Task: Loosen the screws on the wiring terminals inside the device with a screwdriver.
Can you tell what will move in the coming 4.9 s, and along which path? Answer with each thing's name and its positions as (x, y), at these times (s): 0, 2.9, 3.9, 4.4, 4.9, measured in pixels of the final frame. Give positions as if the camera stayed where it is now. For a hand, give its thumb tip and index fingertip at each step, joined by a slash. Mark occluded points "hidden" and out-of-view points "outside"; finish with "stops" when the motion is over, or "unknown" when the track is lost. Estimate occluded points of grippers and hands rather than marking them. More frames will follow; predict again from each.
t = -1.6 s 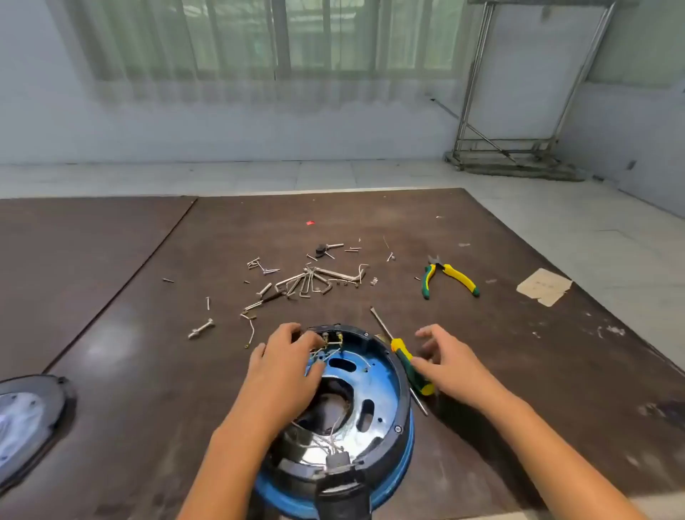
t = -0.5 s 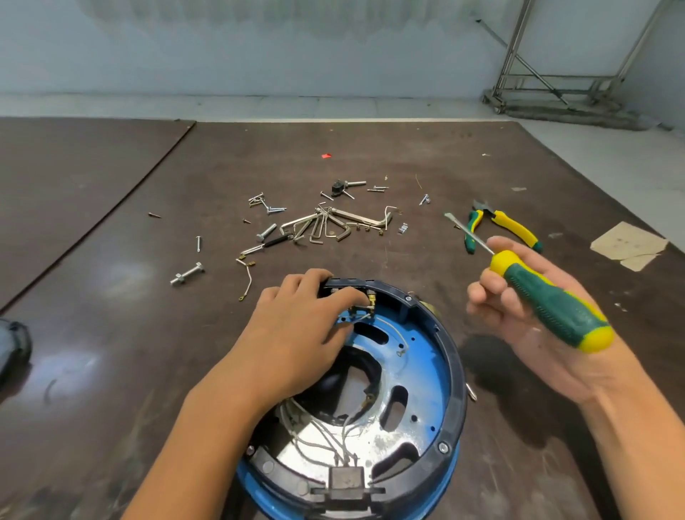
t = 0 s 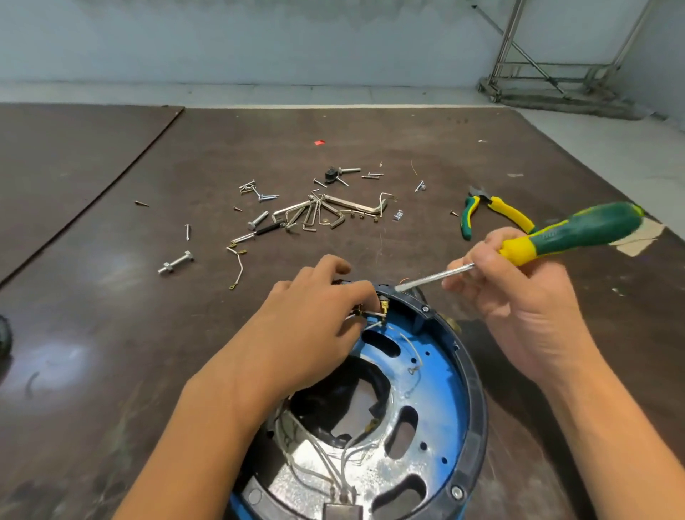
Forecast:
green and yellow screwdriver: (524, 250) (510, 287) (497, 247) (489, 228) (474, 205)
right hand: (468, 249)/(483, 254) (410, 273)/(383, 292) (396, 282)/(395, 284) (393, 269)/(399, 282) (393, 263)/(401, 279)

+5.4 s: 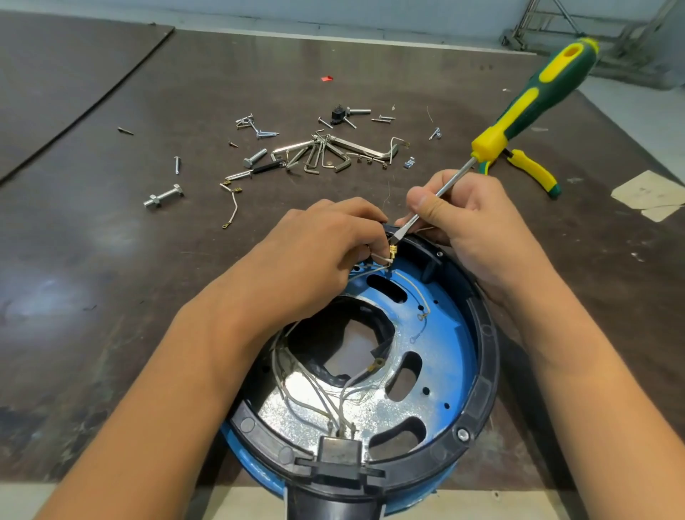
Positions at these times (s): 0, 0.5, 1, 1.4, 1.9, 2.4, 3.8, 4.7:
green and yellow screwdriver: (495, 137) (515, 151) (486, 130) (512, 143) (472, 115) (504, 136) (496, 137) (516, 171)
left hand: (360, 247)/(388, 258) (363, 246)/(391, 257) (359, 249)/(389, 258) (363, 249)/(389, 260) (362, 249)/(390, 258) (361, 248)/(388, 258) (360, 247)/(387, 263) (373, 253)/(371, 253)
right hand: (406, 195)/(419, 209) (406, 207)/(415, 221) (403, 191)/(414, 206) (408, 204)/(415, 221) (396, 189)/(407, 205) (412, 207)/(423, 221) (413, 201)/(424, 210) (398, 217)/(397, 221)

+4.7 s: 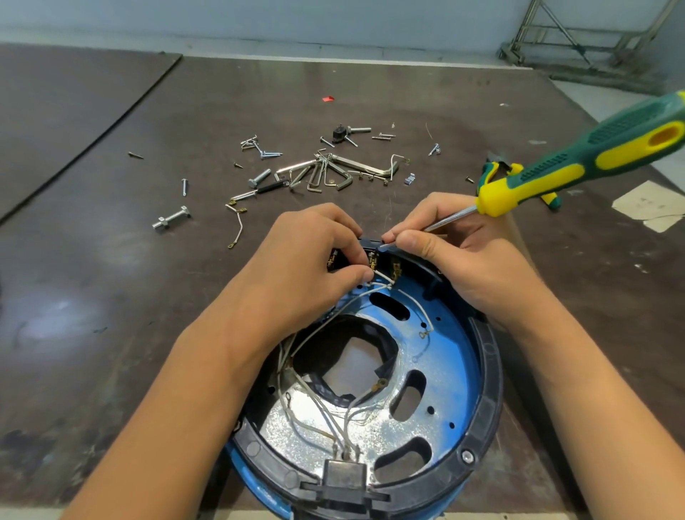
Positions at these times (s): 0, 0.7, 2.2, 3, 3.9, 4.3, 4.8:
green and yellow screwdriver: (512, 191) (475, 171) (457, 150) (474, 152) (455, 164) (463, 162) (451, 165)
right hand: (398, 237)/(397, 240) (373, 231)/(384, 240) (379, 214)/(390, 227) (390, 217)/(400, 231) (384, 219)/(398, 233) (384, 219)/(396, 233) (375, 219)/(395, 231)

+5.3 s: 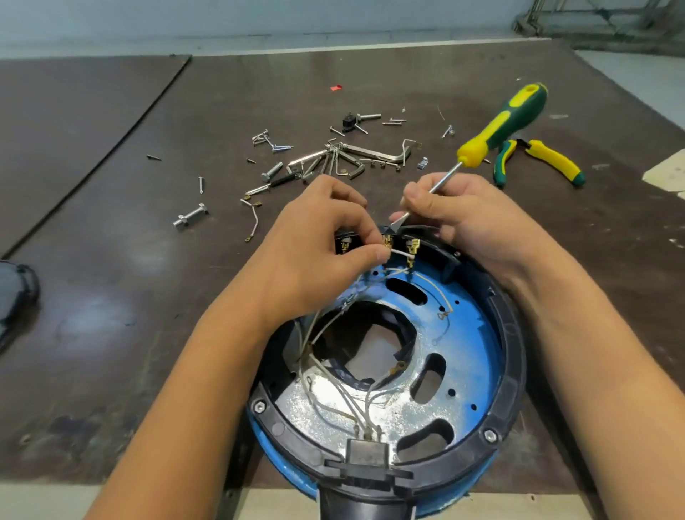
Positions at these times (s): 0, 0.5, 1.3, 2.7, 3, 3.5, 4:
green and yellow screwdriver: (476, 148) (483, 133) (469, 139) (454, 138) (457, 142) (457, 131) (459, 135)
short white wire with brass terminals: (399, 252) (279, 187) (261, 224) stops
curved white wire with brass terminals: hidden (339, 276) hidden hidden hidden (362, 252) (364, 252)
left hand: (387, 252)/(383, 252) (276, 197)/(267, 199) (384, 266)/(369, 272) (369, 253)/(358, 265) (372, 250)/(359, 261) stops
right hand: (399, 191)/(412, 210) (391, 197)/(395, 205) (366, 217)/(380, 219) (362, 218)/(378, 225) (364, 216)/(377, 222) (374, 204)/(385, 216) (375, 207)/(387, 215)

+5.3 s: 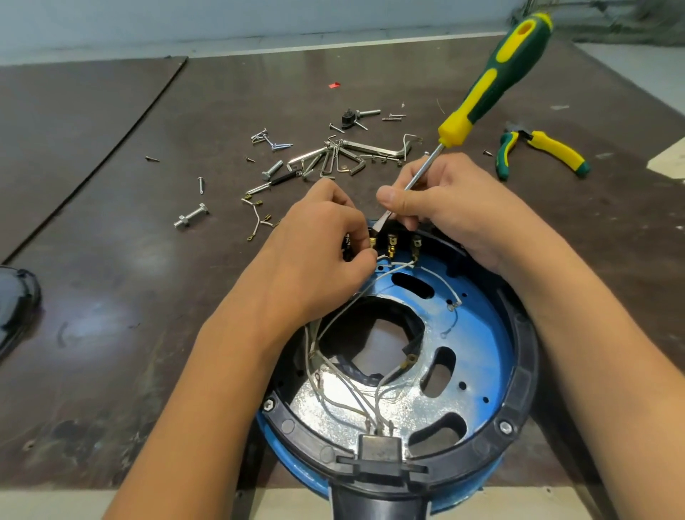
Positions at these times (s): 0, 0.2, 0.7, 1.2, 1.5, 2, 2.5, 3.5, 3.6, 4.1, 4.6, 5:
green and yellow screwdriver: (461, 122) (454, 118) (441, 126) (442, 122) (448, 117) (443, 126) (445, 123) (450, 125) (448, 128) (457, 169) (452, 137) (444, 124)
curved white wire with brass terminals: (372, 247) (373, 245) (373, 248) (372, 248) (372, 248) (371, 247) (261, 189) (227, 262) stops
white wire with brass terminals: hidden hidden hidden hidden hidden hidden (319, 259) (348, 241) stops
left hand: (375, 250)/(369, 256) (376, 249)/(370, 257) (376, 250)/(370, 259) (375, 251)/(371, 261) (376, 252)/(370, 262) (372, 254)/(365, 262) (267, 188)/(262, 189) (357, 238)/(348, 253) (356, 238)/(346, 255) (350, 245)/(342, 264) stops
right hand: (373, 194)/(395, 211) (368, 194)/(397, 213) (366, 200)/(395, 216) (369, 196)/(393, 207) (373, 197)/(396, 206) (370, 199)/(396, 213) (365, 206)/(383, 215) (355, 216)/(366, 214) (353, 217)/(366, 216) (353, 236)/(369, 235) (349, 219)/(371, 225) (345, 208)/(372, 217)

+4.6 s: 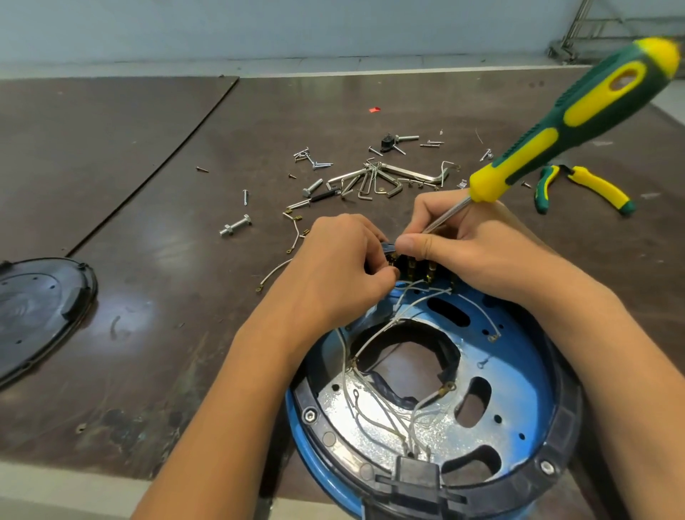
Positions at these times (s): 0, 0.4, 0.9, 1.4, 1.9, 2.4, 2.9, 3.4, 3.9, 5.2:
green and yellow screwdriver: (502, 174) (495, 161) (496, 165) (499, 162) (499, 159) (498, 160) (502, 166) (479, 155) (515, 148) (518, 238)
white wire with brass terminals: (391, 264) (389, 265) (391, 266) (390, 265) (390, 266) (390, 265) (391, 266) (391, 272) (370, 213) hidden
left hand: (393, 269)/(383, 283) (393, 268)/(381, 284) (392, 269)/(382, 285) (394, 269)/(382, 286) (393, 270)/(383, 286) (392, 271)/(382, 285) (390, 273)/(382, 284) (390, 284)/(379, 294) (375, 214)/(372, 232) (395, 275)/(380, 285)
right hand: (392, 243)/(415, 251) (390, 232)/(416, 243) (393, 235)/(421, 243) (399, 234)/(417, 241) (398, 235)/(419, 241) (399, 236)/(420, 243) (400, 237)/(423, 247) (399, 246)/(414, 252) (415, 217)/(429, 226) (405, 249)/(424, 257)

